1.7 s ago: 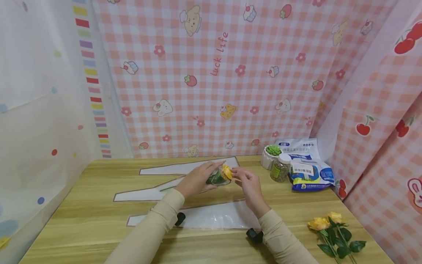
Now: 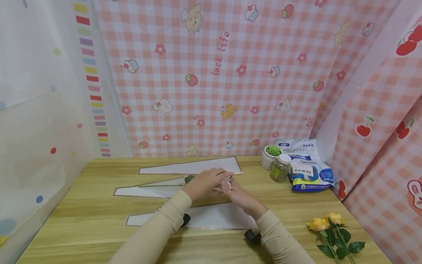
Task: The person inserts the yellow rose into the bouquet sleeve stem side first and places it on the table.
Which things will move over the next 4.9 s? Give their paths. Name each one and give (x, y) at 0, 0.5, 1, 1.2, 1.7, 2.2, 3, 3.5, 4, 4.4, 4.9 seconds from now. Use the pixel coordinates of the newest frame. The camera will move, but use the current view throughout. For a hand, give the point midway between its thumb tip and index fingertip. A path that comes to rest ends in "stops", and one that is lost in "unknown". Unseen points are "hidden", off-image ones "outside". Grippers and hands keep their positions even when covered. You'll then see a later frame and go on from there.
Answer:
yellow rose: (187, 180) (204, 188) (196, 190) (197, 191) (203, 187) stops
clear tapered bouquet sleeve: (173, 188) (175, 190) (184, 189) (185, 190) (192, 187) stops
left hand: (227, 182) (218, 183) (202, 187) (202, 187) (189, 186) (181, 188) (181, 187) (180, 187) (178, 189) stops
right hand: (223, 175) (223, 176) (231, 176) (228, 179) (236, 179) (239, 181) (252, 180) (249, 180) (240, 169) (237, 170) (237, 171)

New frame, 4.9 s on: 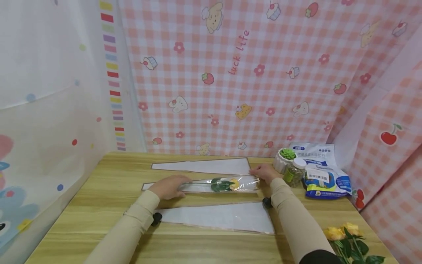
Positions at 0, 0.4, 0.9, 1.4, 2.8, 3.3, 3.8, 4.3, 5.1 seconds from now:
yellow rose: (215, 185) (216, 184) (219, 176) (215, 174) (216, 162) stops
clear tapered bouquet sleeve: (204, 186) (205, 186) (208, 178) (204, 175) (205, 164) stops
clear tapered bouquet sleeve: (205, 166) (206, 166) (215, 170) (214, 199) (203, 188) (207, 191) (207, 189) stops
left hand: (189, 187) (191, 184) (196, 178) (185, 175) (170, 167) (167, 187) (165, 183) (167, 188) (166, 190)
right hand: (249, 172) (247, 163) (254, 157) (257, 185) (245, 173) (258, 187) (260, 190) (265, 187) (252, 180)

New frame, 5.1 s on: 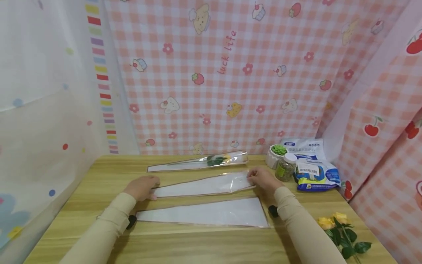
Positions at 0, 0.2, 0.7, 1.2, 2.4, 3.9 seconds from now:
clear tapered bouquet sleeve: (201, 186) (201, 183) (200, 184) (199, 185) (195, 184) (183, 193)
right hand: (245, 177) (247, 172) (248, 167) (242, 171) (236, 176) (233, 177)

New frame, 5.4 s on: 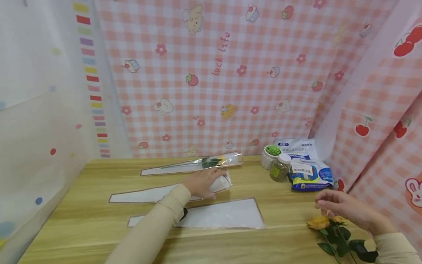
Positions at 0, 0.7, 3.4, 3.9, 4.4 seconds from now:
yellow rose: (345, 236) (345, 236) hidden hidden (351, 190)

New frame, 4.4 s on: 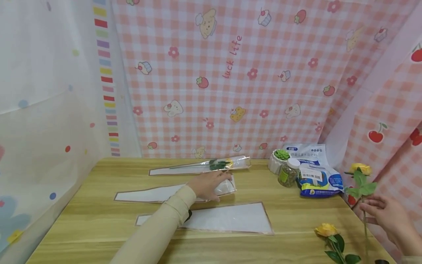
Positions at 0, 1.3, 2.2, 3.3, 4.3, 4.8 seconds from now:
yellow rose: (363, 198) (342, 169) (308, 159) (272, 163) (259, 177) (254, 180)
left hand: (225, 187) (226, 187) (229, 188) (230, 187) (232, 186) (234, 185)
right hand: (354, 194) (333, 164) (300, 154) (266, 161) (250, 173) (245, 181)

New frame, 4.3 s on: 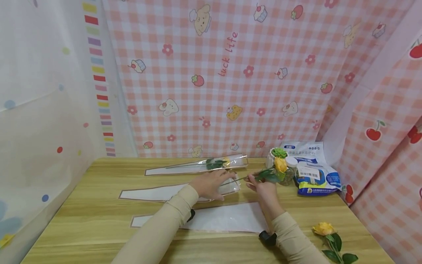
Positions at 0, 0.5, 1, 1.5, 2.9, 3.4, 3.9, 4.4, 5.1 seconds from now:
yellow rose: (256, 176) (251, 179) (248, 181) (245, 177) (243, 177) (239, 178) (233, 181) (228, 182) (225, 184)
left hand: (229, 185) (230, 184) (230, 180) stops
right hand: (247, 172) (242, 180) (243, 182) (243, 183) (264, 167) (261, 168) (253, 173) (246, 174) (242, 177)

